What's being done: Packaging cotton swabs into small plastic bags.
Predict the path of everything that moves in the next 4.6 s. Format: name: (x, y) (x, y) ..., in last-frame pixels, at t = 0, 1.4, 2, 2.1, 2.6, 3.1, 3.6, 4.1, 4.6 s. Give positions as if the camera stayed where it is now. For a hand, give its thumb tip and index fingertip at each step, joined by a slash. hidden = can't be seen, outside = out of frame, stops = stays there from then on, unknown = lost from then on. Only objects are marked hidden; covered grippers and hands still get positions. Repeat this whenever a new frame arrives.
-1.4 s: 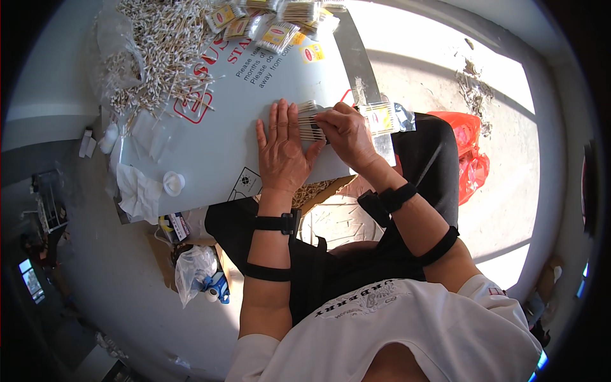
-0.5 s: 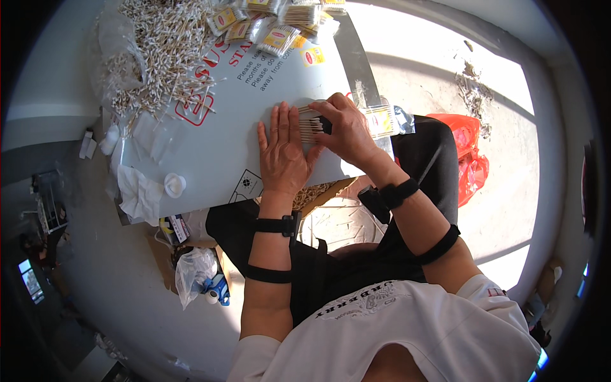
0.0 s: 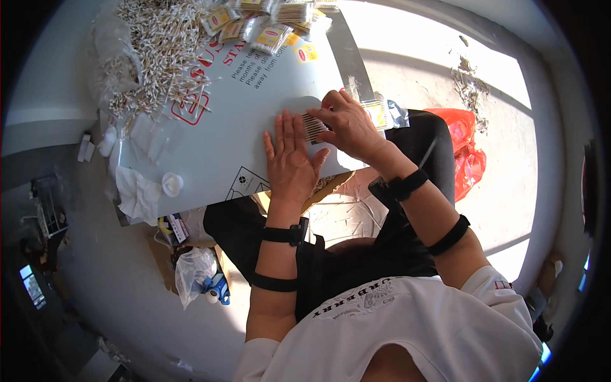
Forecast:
first bunch of cotton swabs: (311, 127) (305, 132) (319, 128) (319, 128) (331, 124) (343, 121) (346, 119) (350, 118) (355, 118)
left hand: (327, 148)/(296, 116) (324, 157)/(299, 121) (330, 158)/(308, 121) (331, 158)/(308, 121) unknown
right hand: (322, 136)/(310, 111) (318, 150)/(305, 131) (385, 93)/(394, 79) (383, 91)/(389, 82) (372, 95)/(372, 100) (372, 96)/(371, 101) (380, 96)/(371, 100) stops

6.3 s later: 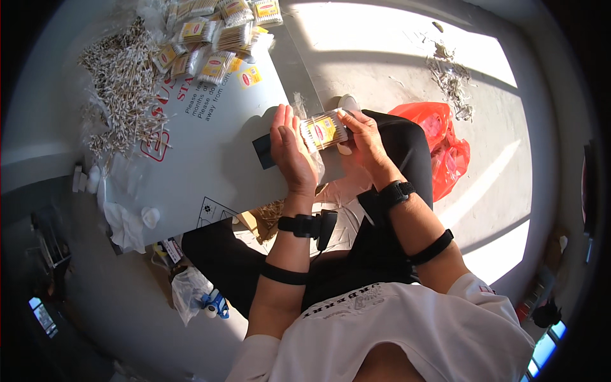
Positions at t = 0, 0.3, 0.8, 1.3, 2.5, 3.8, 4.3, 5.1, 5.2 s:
second bunch of cotton swabs: hidden hidden (129, 139) (156, 147) (174, 170) (183, 168) stops
left hand: (279, 125)/(280, 104) (240, 134)/(236, 123) (174, 146)/(164, 144) (182, 156)/(170, 149) (233, 176)/(223, 169) (228, 160)/(217, 152) stops
right hand: (340, 109)/(338, 113) (322, 134)/(318, 98) (176, 125)/(174, 114) (218, 124)/(216, 122) (229, 145)/(228, 140) (239, 144)/(233, 137) (236, 138)/(236, 135) stops

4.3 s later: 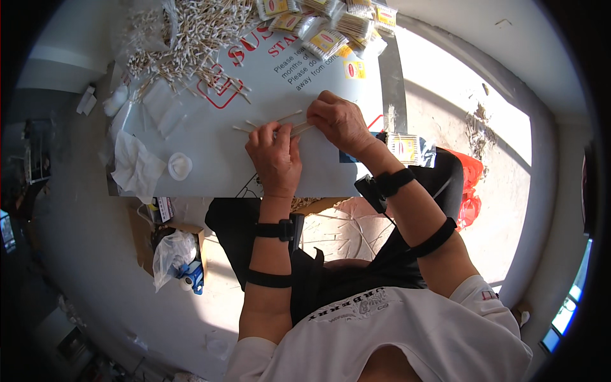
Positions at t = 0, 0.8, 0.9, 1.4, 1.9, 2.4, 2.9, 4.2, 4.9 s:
second bunch of cotton swabs: (297, 129) (299, 131) (298, 131) (296, 134) (294, 134) (286, 136) stops
left hand: (296, 139)/(292, 125) (296, 139)/(292, 125) (296, 139)/(292, 125) (291, 139)/(289, 127) (251, 136)/(250, 122) (264, 124)/(257, 112) (247, 111)/(241, 97) (298, 121)/(272, 90) (312, 125)/(279, 93)
right hand: (313, 119)/(315, 117) (313, 121)/(317, 118) (313, 120)/(316, 117) (313, 124)/(315, 121) (303, 117)/(305, 113) (291, 111)/(296, 106) (249, 85)/(255, 82) (285, 101)/(289, 96) (267, 51)/(273, 48)

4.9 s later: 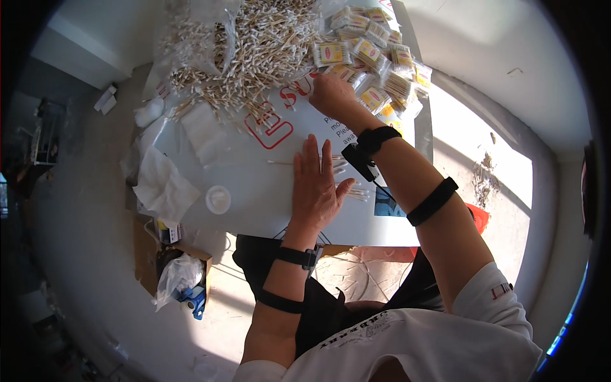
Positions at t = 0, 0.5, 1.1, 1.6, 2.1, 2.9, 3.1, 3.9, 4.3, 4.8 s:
second bunch of cotton swabs: (356, 192) (356, 192) (356, 192) (356, 192) (356, 192) (356, 192) (368, 186) (399, 188) (387, 198) (386, 199)
left hand: (355, 177)/(328, 141) (293, 158)/(278, 132) (298, 165)/(292, 133) (307, 168)/(290, 137) (294, 153)/(287, 126) (323, 164)/(324, 149) (333, 174)/(336, 160) (361, 170)/(349, 143) (376, 214)/(360, 176) (355, 174)/(346, 148)
right hand: (316, 95)/(321, 92) (338, 130)/(339, 128) (299, 124)/(303, 122) (278, 113)/(284, 107) (343, 142)/(346, 140) (348, 145)/(348, 136) (331, 131)/(332, 125) (392, 167)/(384, 151) (406, 169)/(391, 156) (392, 184)/(387, 165)

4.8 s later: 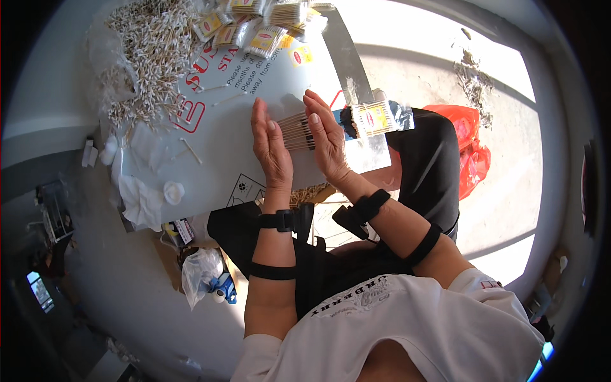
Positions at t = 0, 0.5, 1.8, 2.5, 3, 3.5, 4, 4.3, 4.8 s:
left hand: (268, 121)/(256, 101) (311, 141)/(278, 115) (255, 136)/(242, 121) (210, 109)/(202, 99) (207, 95)/(205, 94) (179, 115)/(177, 113) (267, 121)/(264, 115) (253, 115)/(251, 99) (274, 112)/(275, 97)
right hand: (313, 113)/(305, 97) (313, 109)/(312, 107) (309, 111)/(312, 109) (320, 203)/(324, 191) (317, 195)/(322, 188) (317, 193)/(324, 187) (315, 157)/(316, 145) (305, 103)/(300, 87) (306, 100)/(298, 88)

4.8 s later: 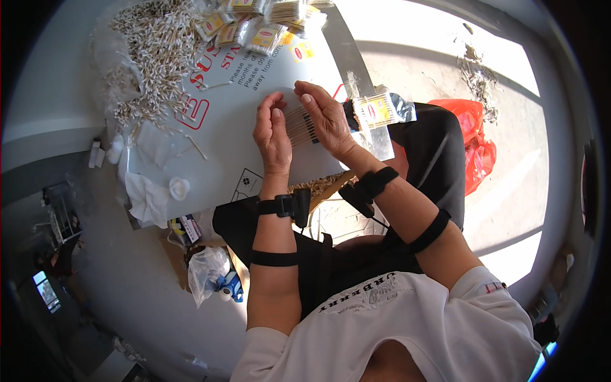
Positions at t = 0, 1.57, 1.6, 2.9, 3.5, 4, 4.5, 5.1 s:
second bunch of cotton swabs: (300, 126) (305, 127) (304, 127) (305, 129) (305, 130) (306, 131) (317, 126) (316, 130)
left hand: (276, 107)/(277, 93) (320, 145)/(287, 115) (320, 145)/(287, 115) unknown
right hand: (307, 95)/(299, 83) (319, 126)/(317, 124) (319, 127)/(317, 124) (313, 117)/(311, 112) (316, 139)/(302, 110) (315, 141)/(302, 119) (329, 145)/(317, 119) (329, 155)/(315, 129)

